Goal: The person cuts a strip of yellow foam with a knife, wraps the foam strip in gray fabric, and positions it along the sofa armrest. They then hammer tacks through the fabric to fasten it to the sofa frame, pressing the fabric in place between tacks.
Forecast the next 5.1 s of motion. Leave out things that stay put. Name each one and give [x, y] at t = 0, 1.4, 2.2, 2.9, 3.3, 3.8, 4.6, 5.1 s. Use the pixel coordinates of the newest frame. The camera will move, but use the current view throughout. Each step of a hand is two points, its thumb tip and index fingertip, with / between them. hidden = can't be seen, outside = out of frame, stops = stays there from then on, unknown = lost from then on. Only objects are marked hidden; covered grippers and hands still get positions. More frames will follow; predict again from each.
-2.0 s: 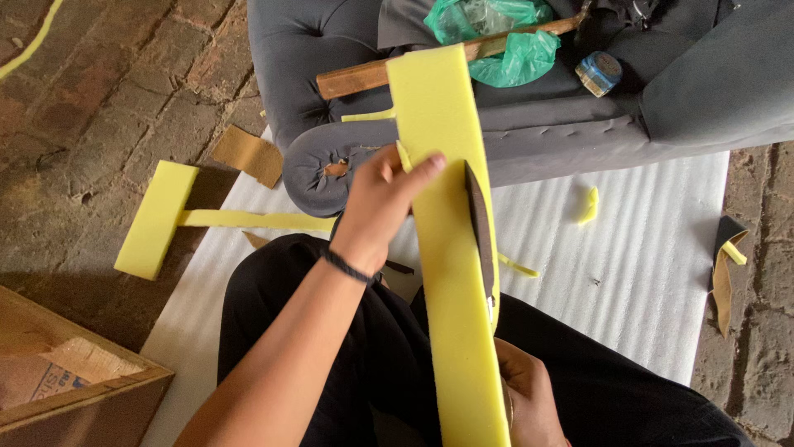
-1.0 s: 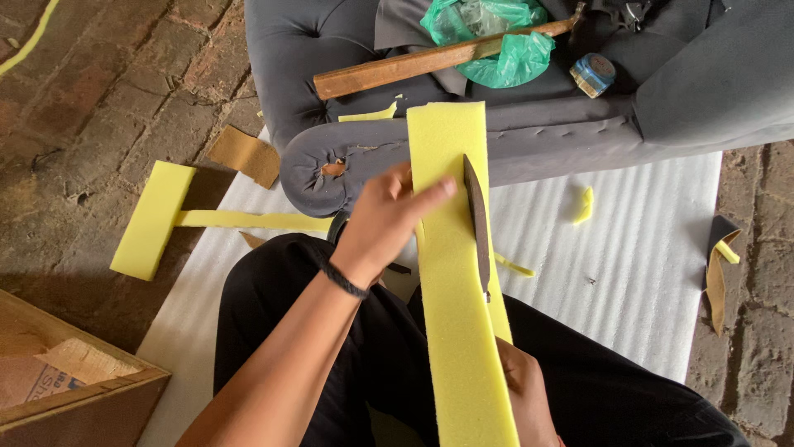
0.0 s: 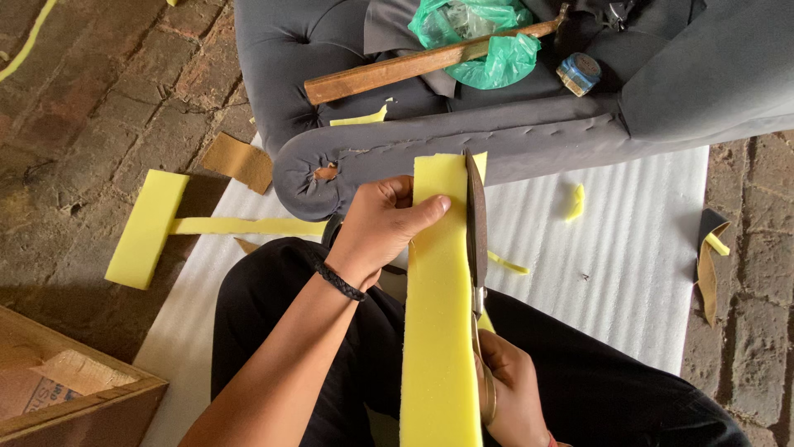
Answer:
wide yellow foam strip: [439, 329] [424, 296] [428, 305] [439, 280] [560, 142] [501, 132] [502, 136] [448, 148]
large metal scissors: [479, 296] [548, 261] stops
long yellow foam offcut: [486, 323] [486, 323] [486, 323] [743, 214] [676, 207] stops
left hand: [443, 202]/[445, 201] [382, 161]/[381, 176] [385, 157]/[385, 171] [412, 140]/[418, 144] [405, 56]/[405, 36] [355, 166]/[335, 139] [411, 182]/[420, 148] [396, 181]/[404, 147]
right hand: [460, 343]/[452, 348] [569, 302]/[557, 281] [771, 377]/outside [643, 277]/[658, 258] [586, 111]/[587, 101] [543, 112]/[544, 113] [518, 120]/[520, 126] [587, 140]/[576, 101]

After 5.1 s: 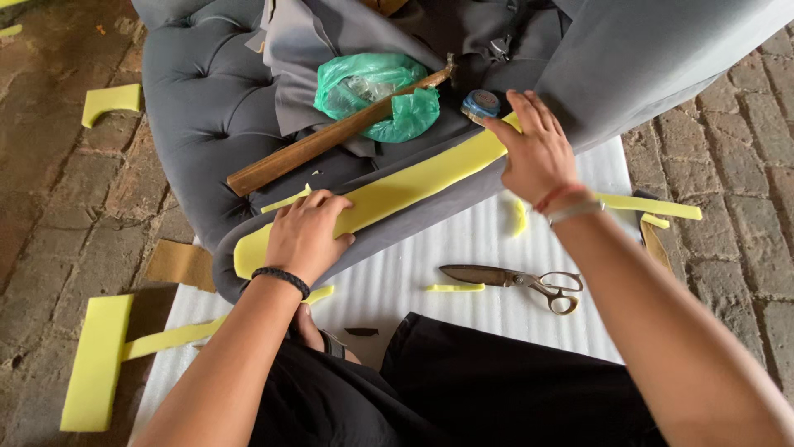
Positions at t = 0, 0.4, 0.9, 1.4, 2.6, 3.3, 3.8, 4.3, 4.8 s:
wide yellow foam strip: [391, 195] [386, 197] [389, 198] [402, 192] [408, 186] [385, 146] [366, 145] [262, 154] [350, 184]
large metal scissors: [519, 278] [519, 278] [519, 278] [519, 278] [519, 278] [527, 267] [526, 292] [523, 287] [522, 278]
left hand: [349, 239]/[348, 206] [343, 243]/[342, 209] [351, 246]/[347, 205] [410, 221]/[386, 157] [330, 231]/[327, 211] [349, 202]/[340, 186] [378, 188]/[372, 173] [342, 182]/[339, 174] [381, 234]/[385, 227]
right hand: [515, 155]/[494, 124] [509, 165]/[499, 138] [502, 142]/[508, 121] [427, 198]/[422, 158] [440, 186]/[433, 149] [577, 281]/[566, 253] [562, 284]/[556, 284] [562, 308]/[565, 304] [560, 315]/[557, 306]

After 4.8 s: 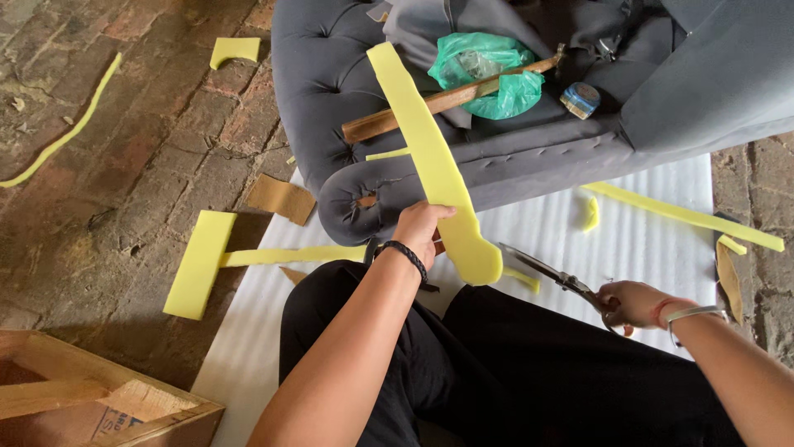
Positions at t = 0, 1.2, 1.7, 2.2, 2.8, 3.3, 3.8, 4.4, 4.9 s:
wide yellow foam strip: [431, 155] [439, 162] [445, 163] [440, 163] [444, 173] [445, 172] [455, 178] [447, 183] [450, 178]
large metal scissors: [569, 282] [491, 305] [492, 315] [495, 319] [489, 285] [486, 282] [491, 280] [480, 239] [489, 262]
left hand: [450, 206]/[454, 202] [448, 208]/[440, 201] [456, 213]/[447, 207] [449, 186]/[446, 185] [452, 202]/[449, 199] [453, 207]/[452, 204] [466, 223]/[468, 217] [446, 193]/[444, 191] [455, 200]/[449, 196]
right hand: [602, 323]/[600, 315] [474, 346]/[483, 360] [474, 346]/[477, 361] [480, 346]/[490, 373] [474, 349]/[473, 358] [474, 348]/[470, 355] [474, 347]/[474, 365] [474, 350]/[469, 364] [475, 352]/[470, 358]

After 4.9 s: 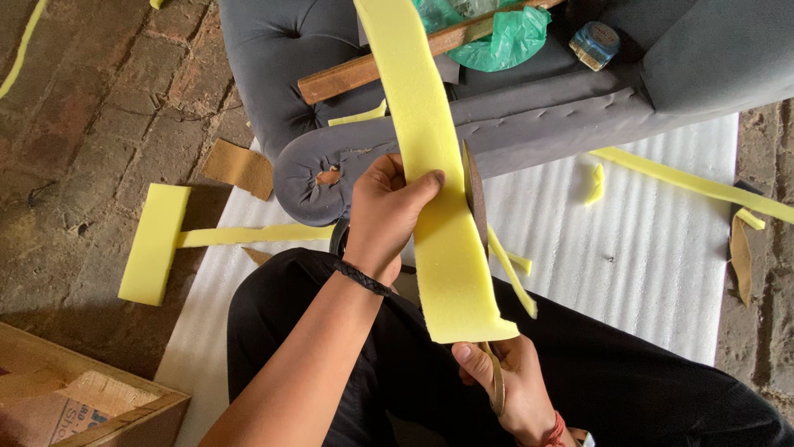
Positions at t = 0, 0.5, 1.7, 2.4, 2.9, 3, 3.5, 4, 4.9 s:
wide yellow foam strip: [429, 149] [432, 149] [428, 116] [463, 114] [458, 128] [467, 126] [463, 133] stops
large metal scissors: [480, 236] [483, 276] [592, 246] [571, 250] [574, 252] [583, 253] stops
left hand: [438, 174]/[432, 168] [441, 176]/[437, 172] [409, 152]/[414, 149] [452, 143]/[449, 88] [461, 164]/[458, 92] [471, 147]/[456, 69] [417, 54]/[411, 42] [361, 39]/[358, 30] [317, 8]/outside
right hand: [457, 340]/[454, 342] [459, 335]/[455, 342] [610, 274]/[629, 271] [579, 279]/[571, 255] [575, 281]/[578, 258] [575, 224]/[582, 205] outside unknown

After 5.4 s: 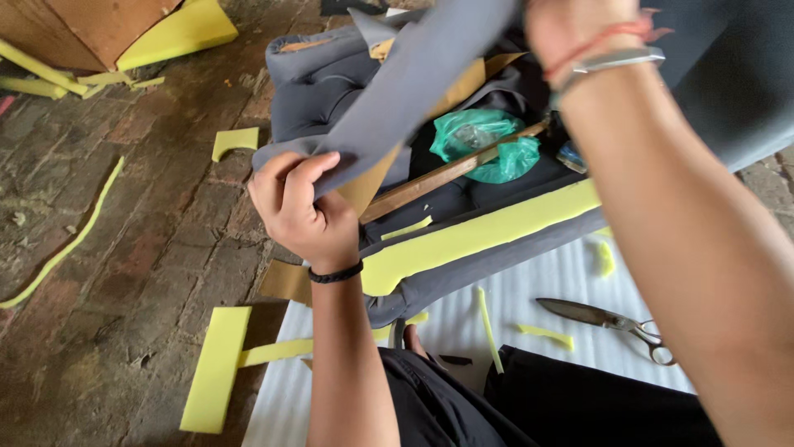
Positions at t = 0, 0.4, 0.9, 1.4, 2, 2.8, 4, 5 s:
long gray fabric strip: [403, 87] [482, 192] [495, 229] [486, 238] [514, 225] [516, 222] [526, 208] [509, 220]
gray fabric scrap with rounded end: [327, 155] [343, 153] stops
left hand: [318, 183]/[329, 155] [308, 241]/[329, 223] [316, 296]/[339, 285] [323, 309]/[340, 295] [340, 307]/[358, 285] [362, 279]/[341, 258] [481, 282]/[464, 225] [362, 264]/[357, 271]
right hand: outside [633, 145]/[632, 112] [629, 192]/[624, 171] [608, 210]/[617, 181] [632, 196]/[637, 165] [490, 234]/[490, 206] [480, 238]/[476, 203] [488, 231]/[482, 198]

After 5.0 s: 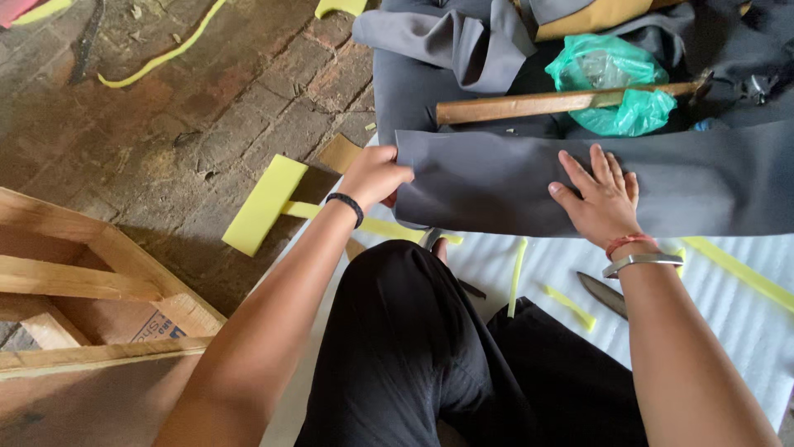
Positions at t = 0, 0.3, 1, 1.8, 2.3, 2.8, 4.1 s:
long gray fabric strip: [583, 184] [592, 182] [547, 191] [543, 161] [553, 154] [548, 170] [561, 194]
left hand: [417, 168]/[410, 174] [431, 177]/[391, 179] [386, 181]/[371, 186] [293, 206]/[281, 199] [298, 377]/[293, 381] [378, 324]/[373, 323] [386, 204]/[367, 211]
right hand: [553, 191]/[563, 156] [549, 192]/[561, 157] [576, 190]/[600, 169] [646, 168]/[673, 151] [664, 209]/[662, 203] [702, 221]/[706, 211] [746, 241]/[779, 261]

